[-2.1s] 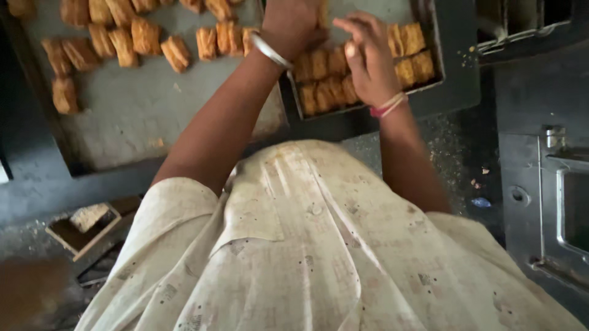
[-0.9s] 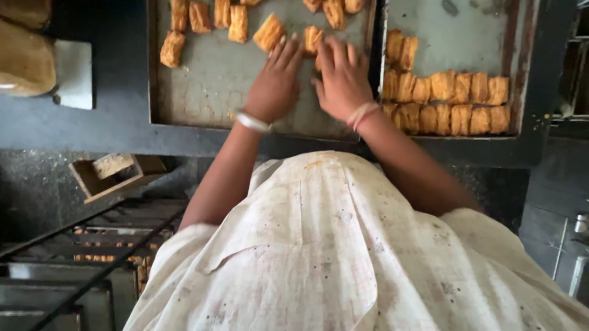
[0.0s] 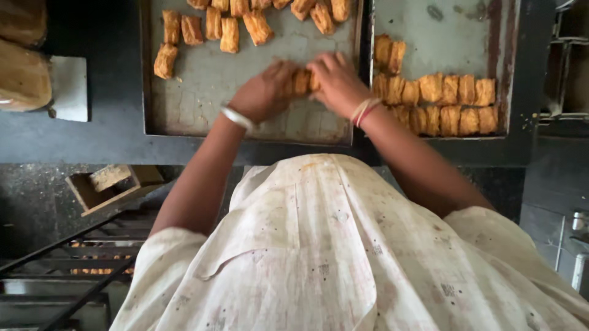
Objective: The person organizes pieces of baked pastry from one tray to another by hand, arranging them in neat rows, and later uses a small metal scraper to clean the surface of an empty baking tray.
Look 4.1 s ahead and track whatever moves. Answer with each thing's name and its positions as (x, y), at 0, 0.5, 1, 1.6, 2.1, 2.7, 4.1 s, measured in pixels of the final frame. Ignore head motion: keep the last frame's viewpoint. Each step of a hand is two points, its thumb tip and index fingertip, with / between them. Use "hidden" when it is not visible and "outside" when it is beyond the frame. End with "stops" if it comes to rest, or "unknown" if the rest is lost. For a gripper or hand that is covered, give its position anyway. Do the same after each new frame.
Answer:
short row of puff pastries: (302, 81) (314, 83) (327, 83) (492, 61) (485, 82) (486, 60) outside
row of golden puff pastries: hidden hidden hidden hidden hidden (274, 43) outside
left hand: (291, 96)/(296, 65) (301, 103)/(304, 66) (314, 100)/(316, 67) (466, 67)/(461, 49) (454, 98)/(448, 67) (460, 82)/(465, 40) (313, 16)/outside
right hand: (311, 95)/(309, 59) (322, 111)/(324, 59) (339, 107)/(340, 66) (489, 81)/(494, 43) (484, 79)/(475, 61) (492, 45)/(485, 28) (317, 26)/outside

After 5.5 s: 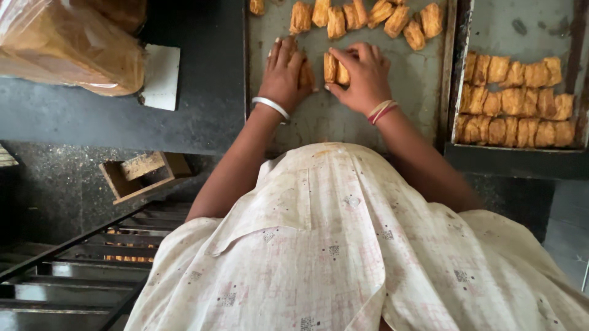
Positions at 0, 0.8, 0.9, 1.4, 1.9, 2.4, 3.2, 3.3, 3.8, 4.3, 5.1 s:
row of golden puff pastries: (324, 71) (311, 83) (314, 82) (308, 73) (321, 80) (356, 77) (481, 34) (493, 27) (488, 37) (490, 38) (458, 37)
left hand: (312, 87)/(307, 54) (291, 109)/(291, 63) (292, 101)/(286, 68) (276, 81)/(275, 30) (304, 112)/(298, 57) (339, 100)/(339, 61) (444, 55)/(454, 17) (454, 45)/(461, 8) (470, 49)/(465, 19) (476, 46)/(479, 9) (361, 80)/(349, 50)
right hand: (328, 88)/(330, 51) (321, 100)/(315, 66) (323, 96)/(316, 69) (318, 94)/(320, 63) (332, 93)/(340, 51) (357, 98)/(362, 55) (472, 62)/(484, 19) (484, 49)/(496, 10) (492, 46)/(490, 15) (501, 30)/(489, 14) (417, 48)/(423, 23)

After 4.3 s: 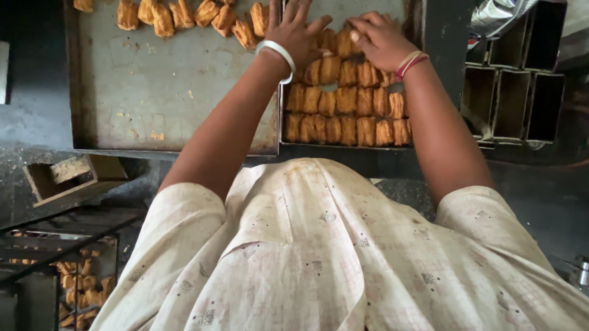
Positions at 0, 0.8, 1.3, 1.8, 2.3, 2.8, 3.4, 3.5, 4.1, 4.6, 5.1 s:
row of flaky puff pastries: (182, 17) (182, 17) (181, 14) (174, 94) (158, 66) (129, 55) (116, 44) (114, 43) (124, 42) (116, 47) (143, 45)
left hand: (328, 48)/(329, 10) (207, 61)/(187, 23) (209, 42)/outside (201, 132)/(195, 85) (179, 80)/(182, 58) (182, 73)/(185, 56) (186, 92)/(190, 45) (185, 92)/(186, 43) (137, 77)/(126, 16) (136, 73)/(115, 13) (150, 69)/(149, 33)
right hand: (358, 38)/(352, 20) (256, 36)/(260, 10) (216, 34)/(218, 6) (225, 104)/(240, 65) (224, 98)/(243, 70) (201, 90)/(200, 37) (213, 112)/(225, 46) (222, 104)/(219, 37) (178, 75)/(186, 34) (169, 73)/(174, 20) (172, 69)/(175, 32)

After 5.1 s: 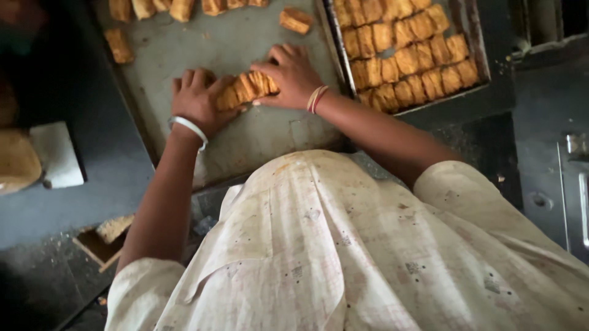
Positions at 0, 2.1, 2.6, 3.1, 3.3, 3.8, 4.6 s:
row of flaky puff pastries: (247, 88) (292, 103) (294, 111) (294, 108) (295, 105) (301, 105) outside
left hand: (241, 112)/(232, 80) (299, 124)/(286, 93) (302, 127)/(293, 98) (300, 124)/(292, 98) (303, 131)/(284, 93) (297, 124)/(288, 97) (390, 10)/outside
right hand: (257, 105)/(253, 69) outside outside outside (310, 107)/(296, 80) (318, 117)/(299, 88) (397, 10)/outside

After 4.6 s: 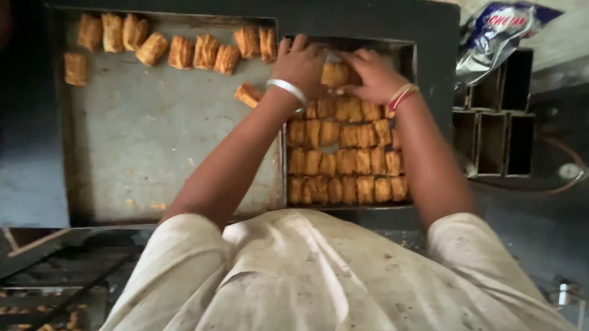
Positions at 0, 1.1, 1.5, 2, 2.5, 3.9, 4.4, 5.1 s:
row of flaky puff pastries: (335, 74) (310, 74) stops
single browned puff pastry: (248, 95) (246, 73) (149, 113) (52, 153) stops
bunch of golden puff pastries: (122, 37) (122, 37) (122, 37) (108, 15) (98, 107) (95, 121) (86, 117) (120, 106)
small puff pastry: (75, 69) (75, 69) (36, 65) hidden hidden hidden hidden hidden
left hand: (332, 87)/(326, 49) (164, 86)/(146, 48) (141, 104)/(117, 72) (145, 40)/outside (120, 137)/(126, 91) (118, 136)/(122, 102) (98, 143)/(103, 95) (138, 126)/(130, 82)
right hand: (344, 89)/(341, 53) (257, 63)/(262, 36) (184, 112)/(192, 84) (139, 37)/outside (165, 124)/(137, 88) (156, 146)/(129, 88) (177, 136)/(175, 83) (175, 130)/(176, 99)

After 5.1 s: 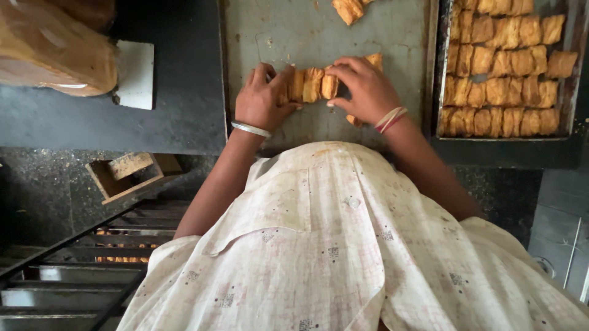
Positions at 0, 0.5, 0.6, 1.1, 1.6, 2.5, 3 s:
single browned puff pastry: (353, 120) (357, 103) (346, 93) (344, 77) (347, 80) (355, 89) (347, 84)
single golden puff pastry: (373, 63) (373, 63) (373, 63) (376, 73) (380, 83) (378, 91) (379, 85)
right hand: (331, 105)/(331, 72) (343, 122)/(358, 91) (342, 110)/(348, 86) (345, 83)/(350, 68) (373, 103)/(380, 59) (358, 107)/(365, 76) (361, 99)/(374, 56)

